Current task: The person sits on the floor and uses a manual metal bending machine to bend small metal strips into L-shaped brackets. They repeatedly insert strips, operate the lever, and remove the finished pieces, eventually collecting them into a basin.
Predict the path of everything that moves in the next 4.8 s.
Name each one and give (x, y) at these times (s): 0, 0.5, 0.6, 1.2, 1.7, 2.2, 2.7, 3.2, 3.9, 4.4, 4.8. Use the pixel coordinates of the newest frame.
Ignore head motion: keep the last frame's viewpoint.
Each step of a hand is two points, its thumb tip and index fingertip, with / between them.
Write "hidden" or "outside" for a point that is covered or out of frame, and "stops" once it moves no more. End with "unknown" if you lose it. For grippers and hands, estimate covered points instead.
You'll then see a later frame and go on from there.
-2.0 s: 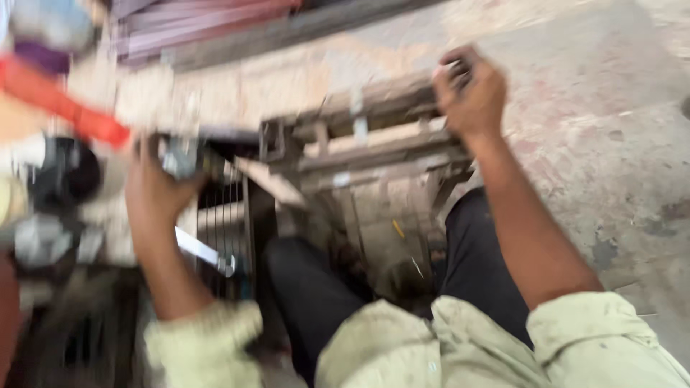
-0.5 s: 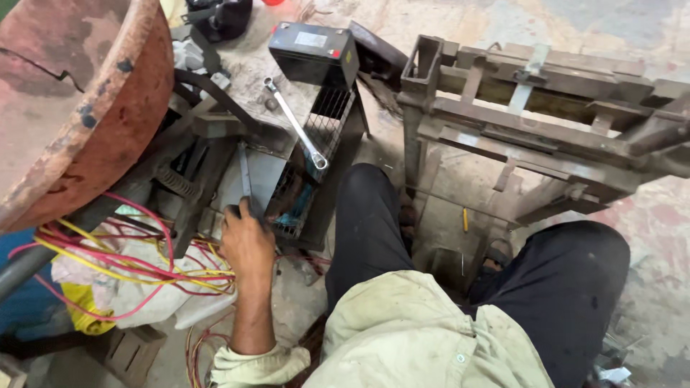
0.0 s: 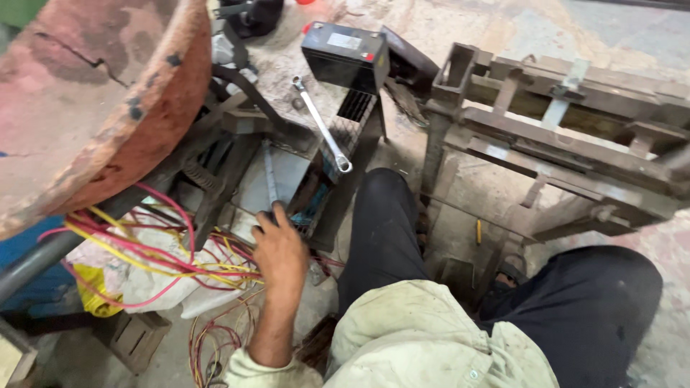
flat metal strip with end holes: (271, 181) (321, 202) (323, 193) (481, 206) (488, 166) (498, 155) (501, 152) (501, 152) (501, 152) (494, 166) (509, 145)
bending machine lever handle: (674, 162) (674, 162) (674, 162) (674, 162) (674, 162) outside outside outside outside (658, 217) outside
left hand: (291, 234)/(274, 200) (331, 207)/(319, 200) (342, 199)/(330, 198) (472, 217)/(473, 206) (488, 163)/(487, 167) (500, 149)/(494, 163) (502, 146)/(487, 163) (502, 145)/(486, 165) (502, 146)/(485, 165) (458, 154)/(464, 152) (496, 168)/(514, 147)

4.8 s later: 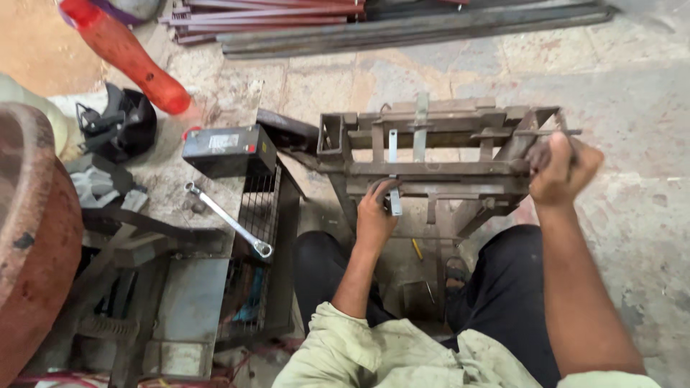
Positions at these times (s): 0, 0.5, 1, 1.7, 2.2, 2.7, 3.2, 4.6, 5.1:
flat metal strip with end holes: (394, 178) (400, 246) (391, 213) (390, 169) (391, 168) (391, 167) (395, 162) hidden hidden
bending machine lever handle: (538, 157) (535, 129) (535, 129) (535, 134) (536, 135) (537, 157) (528, 190) (530, 133) (531, 134)
left hand: (391, 200)/(396, 180) (399, 243)/(407, 235) (392, 229)/(391, 239) (388, 182)/(388, 202) (389, 182)/(389, 202) (387, 182)/(388, 202) (386, 206)/(381, 190) (230, 136)/(226, 131) (262, 156)/(225, 124)
right hand: (560, 135)/(540, 162) (561, 96)/(544, 131) (560, 96)/(541, 129) (562, 97)/(542, 134) (563, 98)/(544, 135) (563, 132)/(549, 160) (551, 189)/(537, 209) (563, 99)/(543, 134) (562, 101)/(549, 134)

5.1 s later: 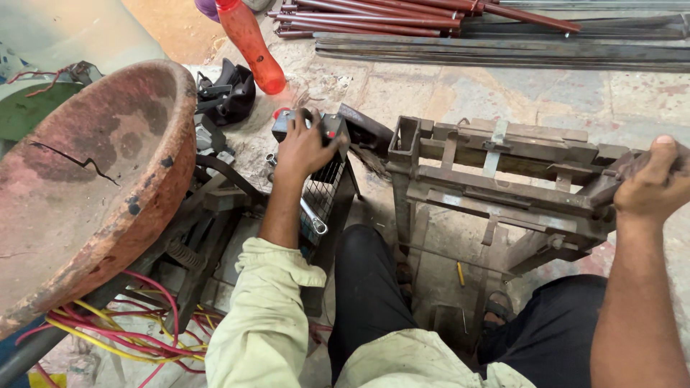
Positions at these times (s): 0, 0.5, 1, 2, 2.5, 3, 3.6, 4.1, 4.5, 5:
flat metal strip with end holes: hidden hidden hidden (389, 128) (389, 130) (394, 98) (633, 335) hidden hidden hidden
black rectangular battery: (313, 131) (312, 131) (311, 128) (255, 138) stops
left hand: (338, 143)/(313, 109) (313, 162)/(310, 103) (313, 145)/(309, 95) (363, 149)/(363, 128) (351, 139)/(352, 107) (375, 117)/(372, 94) (567, 324)/(576, 284) (464, 258)/(462, 240) (431, 247)/(428, 234) (446, 244)/(445, 228)
right hand: (665, 145)/(641, 178) (665, 144)/(640, 177) (663, 139)/(636, 173) (664, 142)/(641, 173) (666, 139)/(641, 174) (666, 132)/(647, 165) (637, 357)/(625, 333) outside (678, 296)/outside (503, 320)/(507, 308)

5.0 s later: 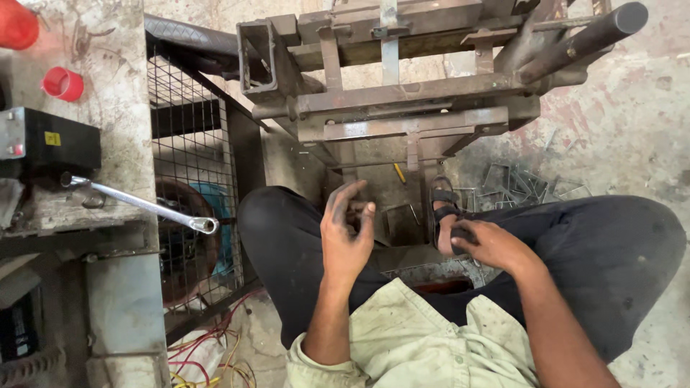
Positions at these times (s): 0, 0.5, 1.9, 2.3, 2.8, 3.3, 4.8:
cracked reddish basin: outside outside outside outside outside outside (689, 177)
left hand: (368, 202)/(361, 183) outside outside outside (622, 171)/(632, 141) outside/(686, 183) (666, 193)/(627, 168)
right hand: (452, 238)/(453, 221) (432, 235)/(434, 214) (646, 288)/(600, 249) outside outside outside outside

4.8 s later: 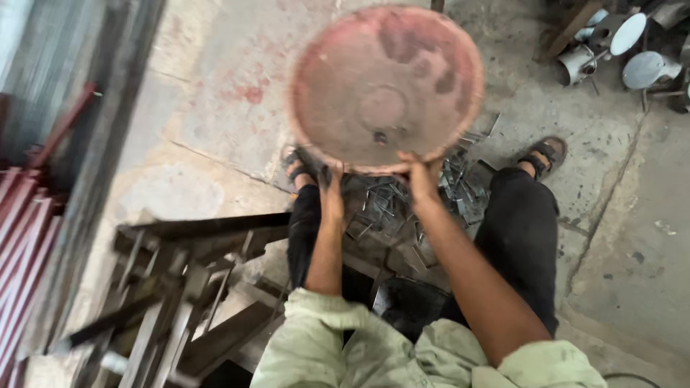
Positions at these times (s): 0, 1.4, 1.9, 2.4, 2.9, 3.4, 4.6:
cracked reddish basin: (386, 92) (319, 92) stops
large bunch of metal brackets: (447, 194) (447, 194) (436, 188) (439, 190) (438, 189) (438, 162) (318, 96)
left hand: (335, 164)/(322, 160) (388, 153)/(371, 163) (403, 151)/(385, 161) (407, 149)/(394, 158) (415, 148)/(392, 154) (412, 140)/(394, 142) (324, 96)/(322, 99)
right hand: (401, 153)/(422, 143) (454, 147)/(471, 159) (448, 157)/(463, 157) (451, 161)/(451, 164) (436, 162)/(441, 166) (443, 151)/(446, 150) (422, 108)/(426, 101)

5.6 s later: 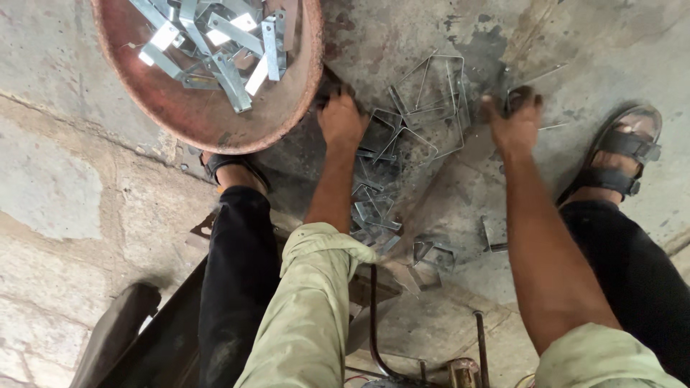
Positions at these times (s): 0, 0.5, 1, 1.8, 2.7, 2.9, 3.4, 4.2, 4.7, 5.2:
U-shaped metal bracket: (526, 97) (525, 83) (497, 87) (437, 89) (503, 209) (463, 251) (452, 230) hidden hidden hidden
small bunch of metal brackets: (372, 213) (372, 213) (372, 213) (365, 228) (366, 210) (368, 210) (364, 216) (335, 208) (254, 90) (254, 90)
small bunch of metal brackets: (433, 255) (433, 255) (433, 255) (433, 255) (433, 255) (440, 247) (445, 237) hidden hidden hidden
right hand: (493, 102)/(522, 92) (484, 86)/(512, 76) (472, 95)/(484, 80) (420, 99)/(443, 78) (491, 211)/(500, 201) (454, 241)/(454, 222) (460, 235)/(458, 217) (335, 149)/(350, 126) (477, 238)/(478, 233) (445, 285)/(454, 275)

